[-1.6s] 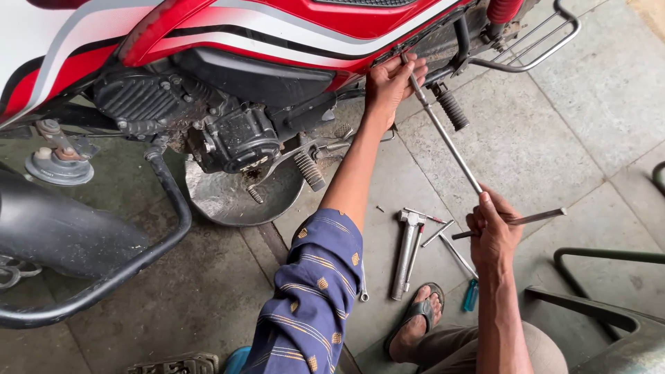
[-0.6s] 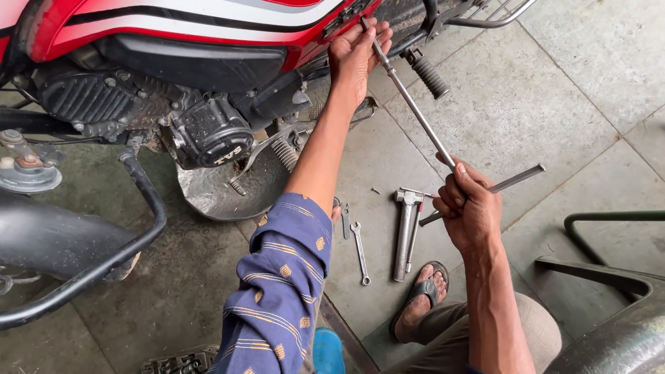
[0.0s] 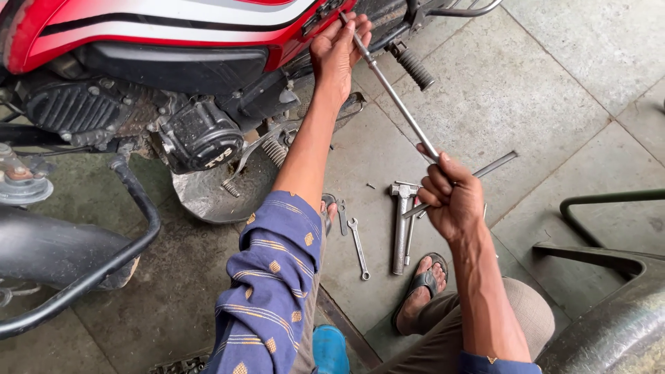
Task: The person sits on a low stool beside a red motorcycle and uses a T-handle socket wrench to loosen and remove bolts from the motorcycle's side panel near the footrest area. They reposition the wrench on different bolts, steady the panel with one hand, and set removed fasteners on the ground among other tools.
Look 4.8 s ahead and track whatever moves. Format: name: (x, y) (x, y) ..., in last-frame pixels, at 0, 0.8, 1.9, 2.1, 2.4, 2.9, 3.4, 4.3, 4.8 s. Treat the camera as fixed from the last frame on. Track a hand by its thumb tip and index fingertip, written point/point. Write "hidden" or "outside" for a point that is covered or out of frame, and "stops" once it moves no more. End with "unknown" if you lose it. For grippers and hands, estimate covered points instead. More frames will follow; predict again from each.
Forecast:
steel T-handle socket wrench: (412, 123) (421, 116) (429, 118) (429, 119) (425, 123) (422, 114) (450, 121) (459, 126) (445, 150)
left hand: (353, 24)/(356, 14) (357, 25)/(367, 17) (399, 84)/(426, 98) (403, 85)/(431, 93) (396, 85)/(424, 92) (394, 80)/(417, 96) (406, 66)/(431, 82) (466, 179)/(448, 200) (460, 203)/(460, 188)
right hand: (446, 154)/(421, 148) (453, 146)/(431, 140) (453, 143)/(438, 139) (450, 144)/(438, 139) (441, 154)/(436, 132) (447, 160)/(439, 130) (507, 154)/(493, 150) (505, 146)/(489, 137) (465, 148)/(454, 148)

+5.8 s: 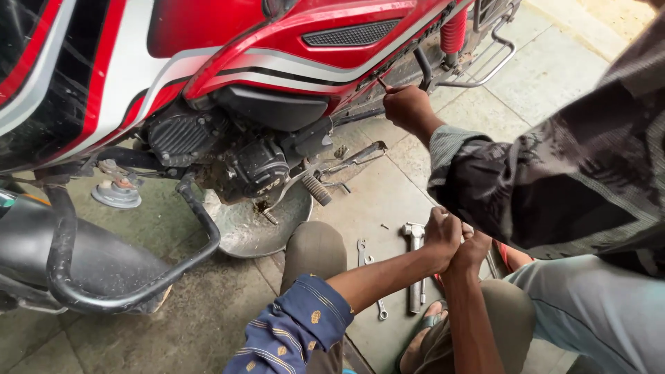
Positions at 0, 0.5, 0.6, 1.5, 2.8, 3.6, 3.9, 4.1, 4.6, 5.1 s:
steel T-handle socket wrench: (439, 182) hidden hidden hidden hidden hidden (500, 80) (500, 80) (463, 43) (435, 26)
left hand: (455, 218)/(452, 214) (456, 205)/(453, 203) (456, 202)/(450, 198) (407, 158)/(416, 157) (442, 184)/(439, 182) (443, 181)/(443, 180) (422, 147)/(433, 152) (417, 79)/(421, 74) (423, 10)/outside outside
right hand: (475, 213)/(461, 204) (462, 212)/(463, 197) (471, 212)/(466, 194) (477, 192)/(467, 185) (434, 197)/(430, 192) (437, 196)/(432, 193) (491, 178)/(462, 166) (570, 152)/(524, 120) (528, 76)/(501, 83) (525, 74)/(497, 71)

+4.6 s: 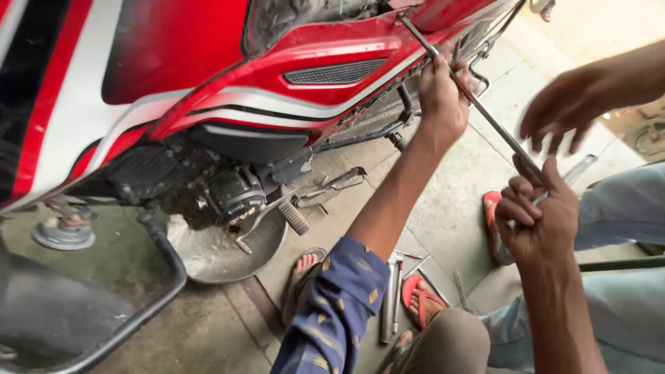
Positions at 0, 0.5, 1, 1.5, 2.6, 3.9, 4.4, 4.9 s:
steel T-handle socket wrench: (497, 127) (464, 99) (477, 95) (487, 119) (502, 125) (488, 131) (497, 120) (499, 122)
left hand: (438, 54)/(458, 40) (430, 35)/(446, 25) (439, 37)/(456, 33) (439, 43)/(462, 44) (436, 45)/(448, 47) (432, 41)/(450, 45) (436, 42)/(454, 48) (436, 41)/(456, 47)
right hand: (555, 155)/(523, 157) (556, 158)/(521, 143) (546, 163)/(528, 146) (573, 182)/(572, 186) unknown

